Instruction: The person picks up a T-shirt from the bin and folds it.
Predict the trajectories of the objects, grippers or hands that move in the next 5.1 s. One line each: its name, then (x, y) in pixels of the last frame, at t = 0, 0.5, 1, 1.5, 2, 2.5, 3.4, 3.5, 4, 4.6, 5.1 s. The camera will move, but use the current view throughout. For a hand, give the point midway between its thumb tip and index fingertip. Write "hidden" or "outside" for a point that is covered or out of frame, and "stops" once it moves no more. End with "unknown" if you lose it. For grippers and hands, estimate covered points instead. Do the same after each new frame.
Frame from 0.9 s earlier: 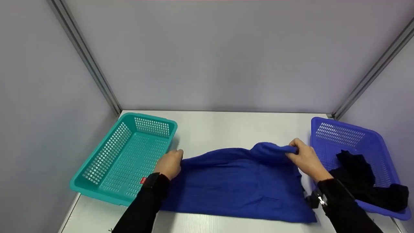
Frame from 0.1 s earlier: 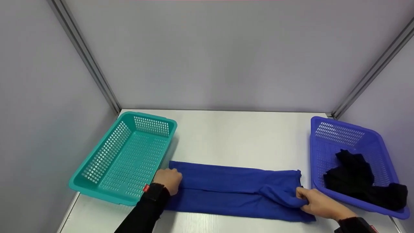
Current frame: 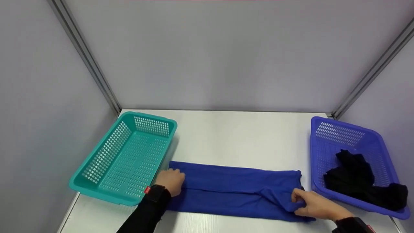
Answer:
blue T-shirt: (236, 192) (234, 192) (234, 188) (232, 177) (223, 176) (230, 170) (228, 156) (228, 156) (229, 155) (228, 152) (229, 170)
left hand: (177, 184) (186, 184) (186, 186) (197, 199) (213, 206) (221, 208) (207, 188) (206, 189) (208, 186) (206, 178) (216, 196)
right hand: (293, 207) (269, 192) (264, 197) (247, 179) (231, 181) (247, 162) (230, 194) (233, 193) (242, 184) (255, 176) (254, 182)

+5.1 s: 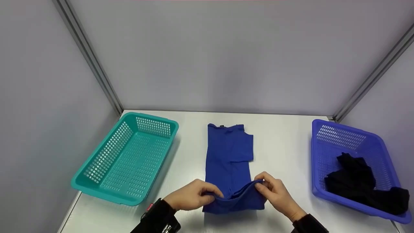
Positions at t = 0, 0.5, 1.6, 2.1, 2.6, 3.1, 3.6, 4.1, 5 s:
blue T-shirt: (230, 172) (230, 172) (229, 170) (228, 170) (230, 167) (229, 191) (230, 192) (230, 193) (228, 176)
left hand: (217, 197) (215, 170) (211, 199) (206, 202) (203, 186) (204, 175) (207, 168) (207, 176) (203, 186)
right hand: (254, 183) (249, 167) (242, 200) (249, 202) (256, 186) (252, 176) (251, 171) (249, 177) (249, 185)

